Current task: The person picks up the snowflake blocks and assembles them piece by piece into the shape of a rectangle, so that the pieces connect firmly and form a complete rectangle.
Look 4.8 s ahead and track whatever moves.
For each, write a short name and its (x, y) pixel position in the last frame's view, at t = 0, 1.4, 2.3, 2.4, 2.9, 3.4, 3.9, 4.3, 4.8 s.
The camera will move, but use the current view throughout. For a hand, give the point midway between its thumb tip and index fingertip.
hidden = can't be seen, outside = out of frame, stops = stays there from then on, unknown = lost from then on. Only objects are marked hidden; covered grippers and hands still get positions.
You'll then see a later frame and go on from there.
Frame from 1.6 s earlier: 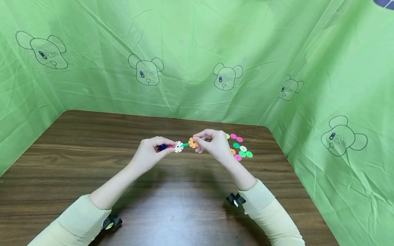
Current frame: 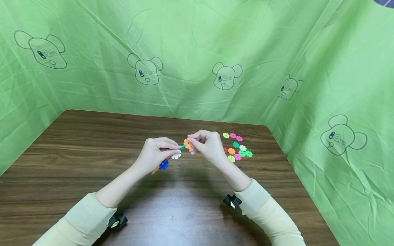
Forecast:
multicolored snowflake block chain: (175, 155) (177, 157) (170, 156) (168, 156) (165, 156) (165, 156) (167, 156) stops
orange snowflake block: (188, 143) (189, 147) (180, 144) (179, 145) (176, 146) (176, 144) (177, 143) stops
red snowflake block: (226, 150) (226, 150) (226, 150) (226, 150) (226, 150) (223, 150) (225, 149) (223, 145) (217, 131)
left hand: (179, 151) (181, 153) (171, 153) (170, 153) (167, 153) (167, 151) (169, 150) (172, 149) (173, 149)
right hand: (186, 140) (187, 143) (210, 141) (213, 143) (223, 148) (223, 151) (224, 151) (222, 143) (216, 129)

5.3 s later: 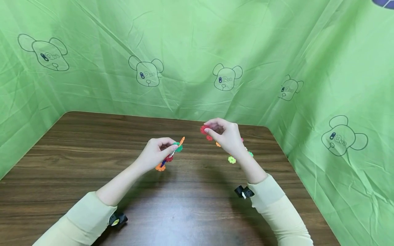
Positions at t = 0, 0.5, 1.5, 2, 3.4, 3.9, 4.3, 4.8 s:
multicolored snowflake block chain: (172, 154) (174, 157) (174, 158) (173, 160) (178, 162) (174, 161) stops
orange snowflake block: (182, 141) (184, 144) (184, 147) (184, 148) (180, 149) (174, 147) (171, 146) (170, 147)
red snowflake block: (205, 130) (192, 136) (188, 141) (186, 142) (180, 142) (174, 141) (171, 140) (170, 140)
left hand: (177, 150) (179, 151) (178, 154) (179, 155) (177, 144) (170, 143) (166, 142) (166, 141)
right hand: (203, 128) (192, 135) (187, 140) (185, 141) (191, 135) (210, 138) (222, 144) (230, 157)

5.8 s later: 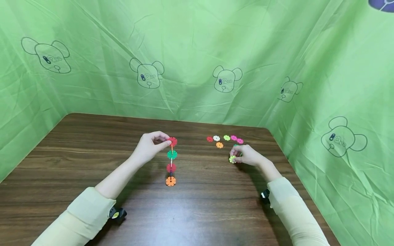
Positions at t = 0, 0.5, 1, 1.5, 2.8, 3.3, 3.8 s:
multicolored snowflake block chain: (172, 161) (172, 158) (173, 154) (175, 152) stops
red snowflake block: (173, 141) (174, 139) (174, 137) (177, 137) (179, 140) stops
pale yellow snowflake block: (233, 159) (228, 146) (217, 136) (202, 132) (187, 141) stops
left hand: (169, 142) (169, 140) (170, 138) (172, 138) (177, 141) (178, 142) (175, 142)
right hand: (231, 159) (227, 146) (218, 134) (202, 129) (186, 137) (186, 138) (192, 132)

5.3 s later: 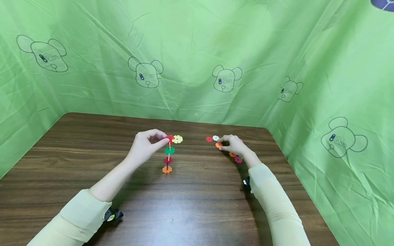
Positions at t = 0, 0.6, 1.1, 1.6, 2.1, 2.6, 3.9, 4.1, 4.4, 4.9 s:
orange snowflake block: (219, 145) (219, 144) (221, 143) (219, 133) (209, 133) (194, 141) (190, 145) (189, 144) (190, 142) (185, 140)
left hand: (166, 140) (166, 141) (167, 142) (167, 142) (168, 142) (169, 142) (176, 145) (176, 144) (176, 144) (171, 142)
right hand: (218, 146) (217, 146) (219, 143) (217, 132) (208, 132) (194, 140) (188, 144) (188, 143) (189, 141) (203, 141)

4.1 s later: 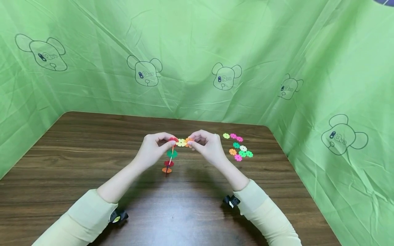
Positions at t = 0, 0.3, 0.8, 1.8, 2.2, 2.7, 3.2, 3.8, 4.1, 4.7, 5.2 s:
orange snowflake block: (233, 152) (233, 152) (233, 152) (233, 152) (232, 152) (232, 150) (231, 146) (222, 135) (215, 132) (200, 139) (194, 141)
right hand: (187, 141) (188, 139) (203, 139) (231, 150) (232, 152) (233, 151) (230, 146) (221, 135) (215, 131) (200, 135) (194, 138)

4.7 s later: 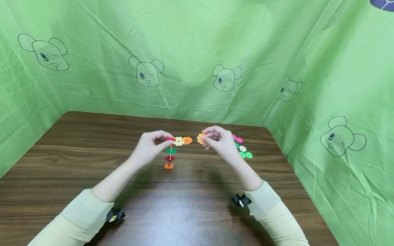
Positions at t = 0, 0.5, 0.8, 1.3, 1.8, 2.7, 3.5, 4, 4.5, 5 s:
multicolored snowflake block chain: (171, 152) (172, 153) (173, 154) (168, 158) (168, 158) (167, 158) (165, 155) stops
red snowflake block: (171, 139) (172, 140) (173, 142) (167, 145) (167, 143) (168, 144) (162, 141) stops
pale yellow snowflake block: (179, 141) (180, 142) (180, 143) (174, 143) (174, 142) (174, 144) (169, 141) stops
orange snowflake block: (187, 141) (188, 142) (188, 142) (183, 145) (185, 145) (185, 146) (178, 143) (175, 141) stops
orange snowflake block: (201, 139) (196, 141) (195, 140) (190, 145) (190, 146) (190, 147) (186, 144) (183, 141) stops
left hand: (172, 142) (173, 143) (175, 143) (182, 146) (183, 146) (183, 147) (175, 144) (172, 141) stops
right hand: (201, 136) (195, 138) (195, 138) (189, 143) (190, 143) (189, 145) (214, 142) (231, 151) (235, 158) (236, 159)

